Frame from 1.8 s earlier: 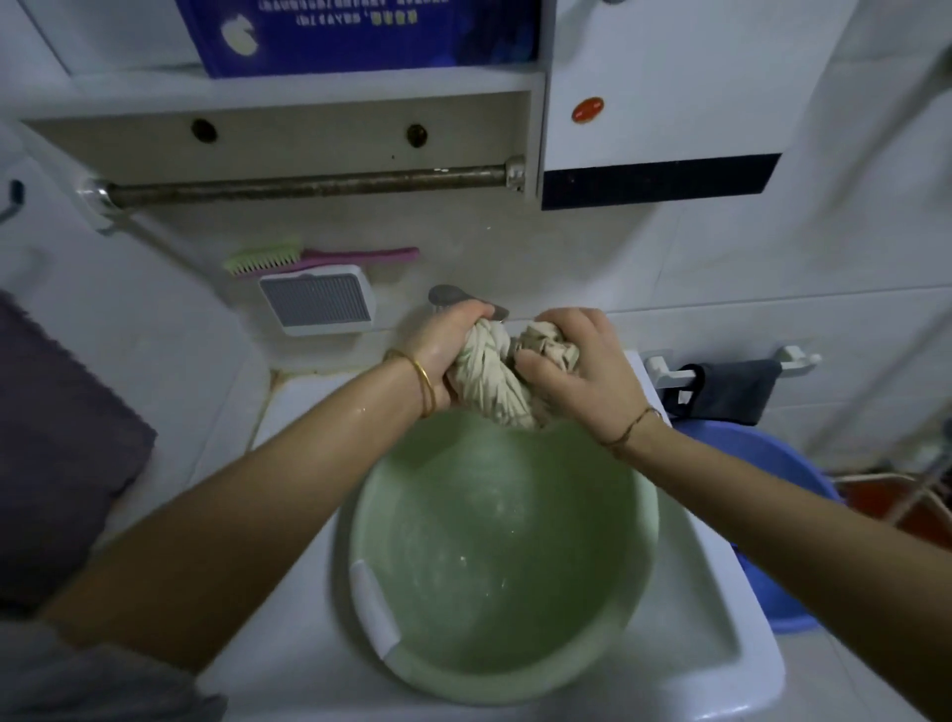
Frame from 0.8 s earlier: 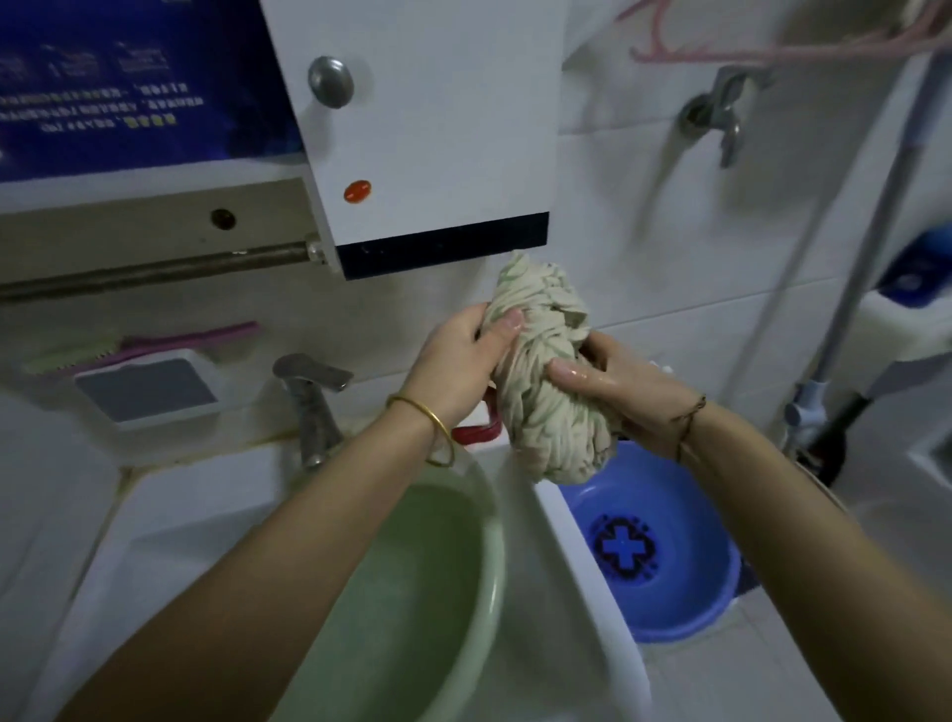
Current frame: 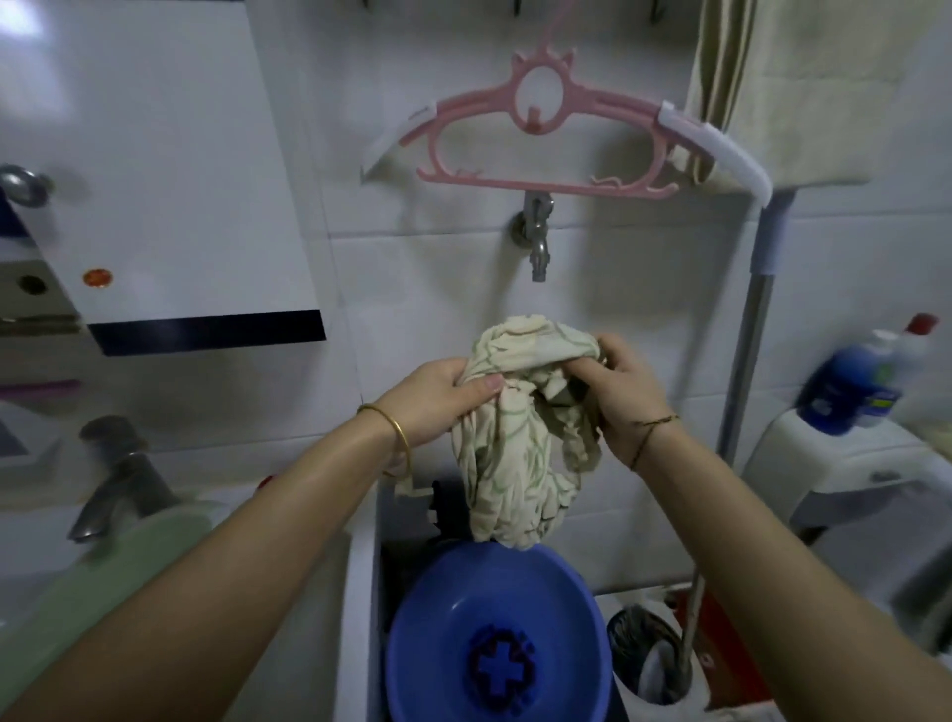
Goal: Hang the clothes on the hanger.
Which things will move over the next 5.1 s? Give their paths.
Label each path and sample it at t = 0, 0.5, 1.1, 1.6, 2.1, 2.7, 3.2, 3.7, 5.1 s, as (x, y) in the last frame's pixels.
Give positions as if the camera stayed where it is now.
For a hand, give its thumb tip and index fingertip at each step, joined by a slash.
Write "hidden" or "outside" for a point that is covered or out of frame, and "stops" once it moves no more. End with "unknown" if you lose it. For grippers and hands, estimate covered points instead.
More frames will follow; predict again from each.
cream dinosaur T-shirt: (524, 429) (552, 422) (512, 453) (535, 451) (587, 428) (532, 425) (530, 449) (582, 428) (631, 393)
pink plastic hanger: (538, 131) (538, 131) (538, 131) (538, 131) (538, 131) (538, 131) (538, 131) (538, 131) (558, 79)
left hand: (505, 373)/(504, 384) (528, 399)/(528, 333) (455, 321)/(492, 296) (509, 327)/(491, 291) (553, 465)/(529, 403) (479, 319)/(466, 311) (471, 305)/(476, 313) (502, 255)/(504, 255) (602, 144)/(622, 160)
right hand: (554, 360)/(560, 351) (535, 336)/(537, 345) (544, 392)/(536, 387) (555, 337)/(554, 342) (611, 281)/(602, 302) (647, 317)/(628, 339) (693, 306)/(686, 292) (709, 294)/(685, 296) (743, 159)/(740, 154)

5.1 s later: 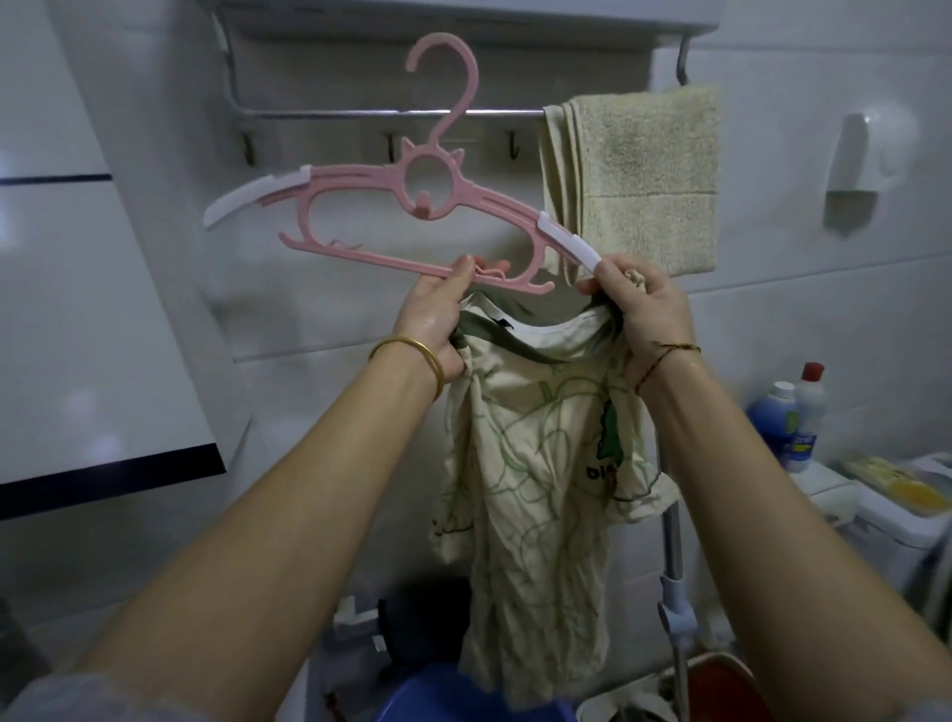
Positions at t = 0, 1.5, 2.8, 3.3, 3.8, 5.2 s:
cream dinosaur T-shirt: (538, 491) (469, 599) (480, 570) (472, 570) (483, 578) (474, 597)
pink plastic hanger: (427, 214) (487, 259) (499, 363) (477, 375) (510, 387) (490, 391)
left hand: (475, 263)/(492, 277) (480, 343)/(482, 341) (362, 363)/(395, 354) (301, 358)/(327, 349) (335, 367)/(352, 366) (457, 354)/(446, 343)
right hand: (596, 266)/(592, 264) (520, 400)/(520, 417) (523, 357)/(512, 359) (499, 384)/(490, 375) (531, 354)/(542, 388) (513, 342)/(521, 361)

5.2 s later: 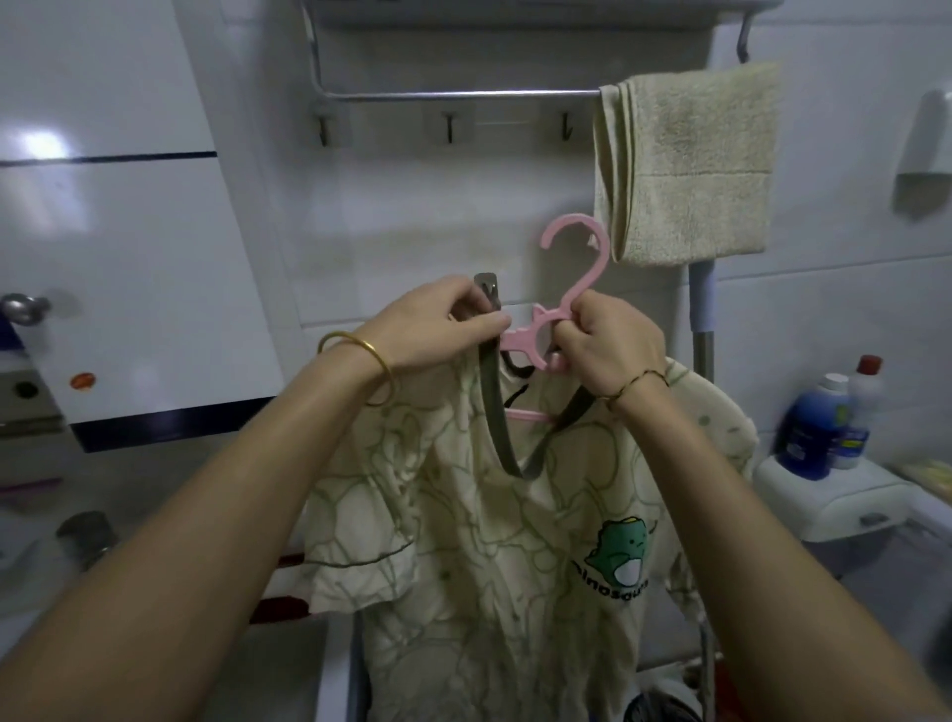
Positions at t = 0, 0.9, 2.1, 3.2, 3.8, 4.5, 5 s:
cream dinosaur T-shirt: (513, 543) (507, 492) (514, 408) (497, 417) (495, 417) (501, 401) (515, 420)
pink plastic hanger: (535, 357) (493, 320) (481, 228) stops
left hand: (508, 319)/(498, 310) (439, 322)/(434, 314) (402, 230)/(406, 222) (390, 232)/(390, 230) (371, 259)/(362, 240) (466, 473)/(454, 482) (447, 468)/(436, 463)
right hand: (560, 312)/(566, 330) (613, 306)/(634, 305) (602, 206)/(595, 198) (656, 292)/(700, 244) (598, 327)/(585, 296) (576, 530)/(593, 526) (615, 526)/(628, 531)

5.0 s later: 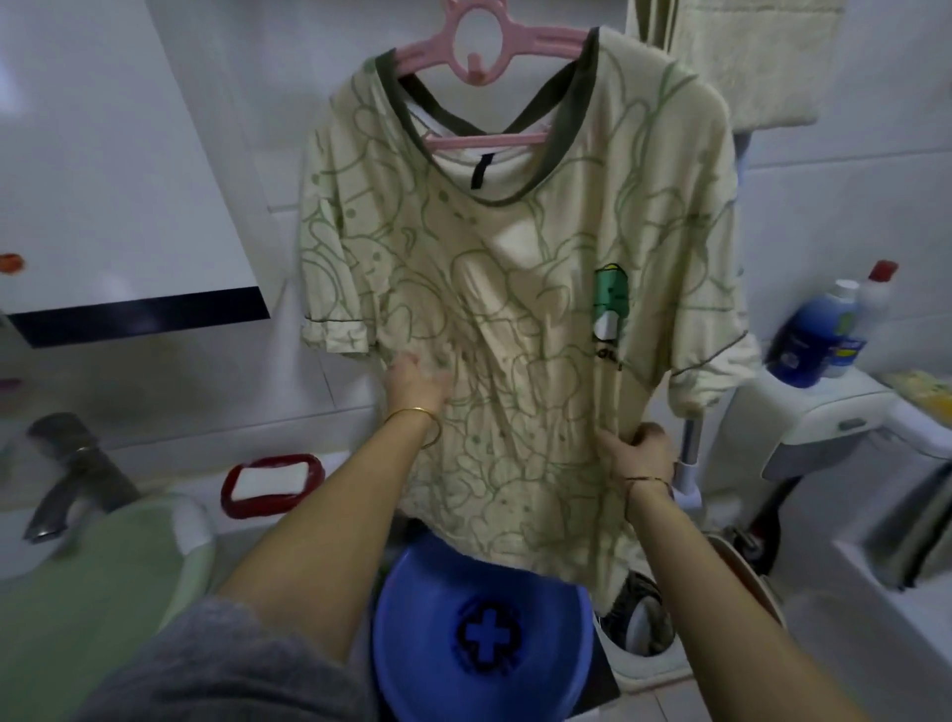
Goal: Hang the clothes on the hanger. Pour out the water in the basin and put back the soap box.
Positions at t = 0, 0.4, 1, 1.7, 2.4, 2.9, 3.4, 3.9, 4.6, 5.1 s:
cream dinosaur T-shirt: (513, 320) (514, 300) (505, 300) (442, 361) stops
light green plastic basin: (89, 610) (89, 610) (89, 610) (89, 610) outside outside outside outside outside outside
left hand: (439, 372)/(427, 367) (413, 360)/(404, 365) (431, 407)/(417, 405) (200, 548)/(209, 535) outside/(5, 679) outside/(138, 662) outside outside outside outside
right hand: (610, 428)/(621, 433) (665, 448)/(663, 437) (589, 455)/(629, 462) (263, 545)/(262, 531) (126, 648)/(174, 592) (146, 619)/(191, 555) (111, 598)/(158, 529) (34, 608)/(52, 532) outside outside

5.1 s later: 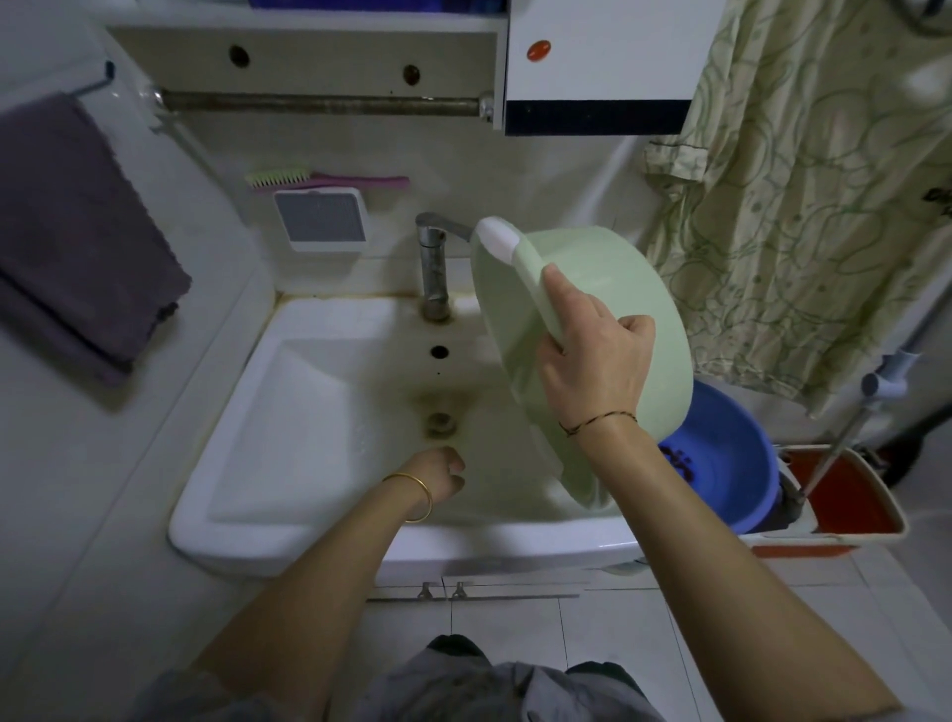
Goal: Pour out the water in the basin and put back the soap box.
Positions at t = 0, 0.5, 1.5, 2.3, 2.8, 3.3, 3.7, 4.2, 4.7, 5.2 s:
light green plastic basin: (583, 350) (554, 364) (458, 410) (449, 414) stops
red soap box with white soap: (550, 306) (550, 306) (550, 306) (550, 306) (550, 306) (546, 305) (549, 299) (564, 265) (498, 180) outside
left hand: (457, 474)/(458, 461) (441, 435)/(439, 441) (304, 404)/(306, 408) (432, 356)/(435, 340) (494, 312)/(491, 293) (496, 313)/(496, 299) (532, 316)/(507, 292) (542, 287)/(506, 253) (485, 222)/(467, 209) (231, 21)/(209, 12)
right hand: (561, 332)/(550, 260) (579, 321)/(607, 262) (569, 408)/(574, 390) (586, 350)/(606, 335) (589, 307)/(585, 323) (593, 312)/(582, 318) (594, 312)/(590, 308) (610, 286)/(611, 277) (561, 195)/(557, 178) outside

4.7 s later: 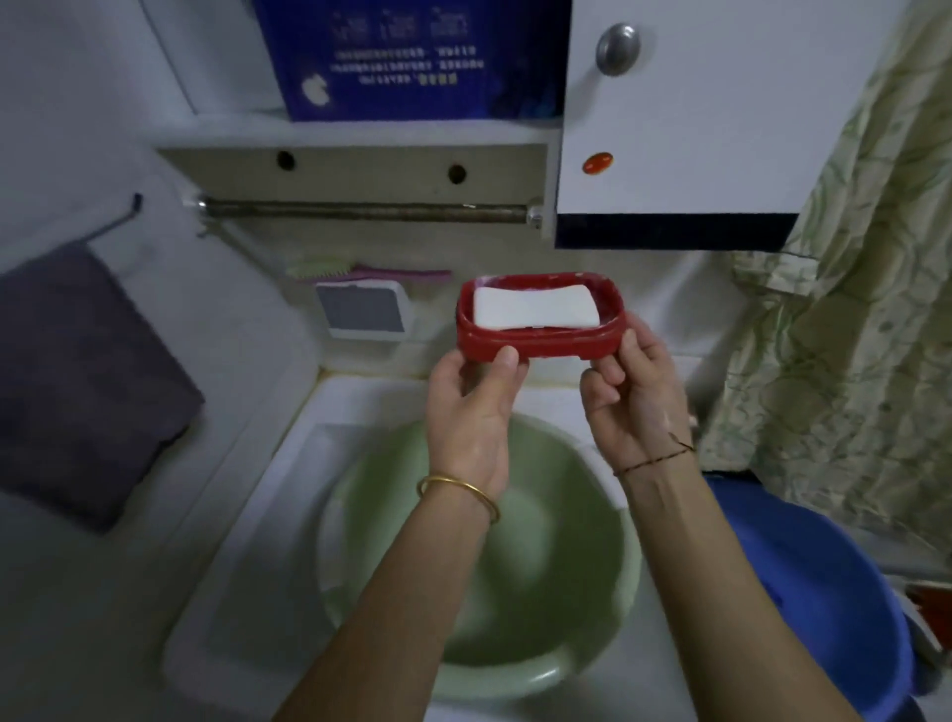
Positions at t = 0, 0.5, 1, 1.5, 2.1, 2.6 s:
red soap box with white soap: (538, 316) (242, 124) (187, 116) (193, 112) (198, 101) (198, 101)
left hand: (520, 363)/(502, 339) (246, 160)/(232, 146) (186, 132)/(180, 133) (194, 127)/(178, 129) (238, 168)/(176, 128) (282, 216)/(210, 115)
right hand: (617, 331)/(615, 306) (335, 130)/(337, 116) (266, 127)/(274, 111) (280, 144)/(286, 120) (294, 172)/(288, 139) (346, 203)/(330, 177)

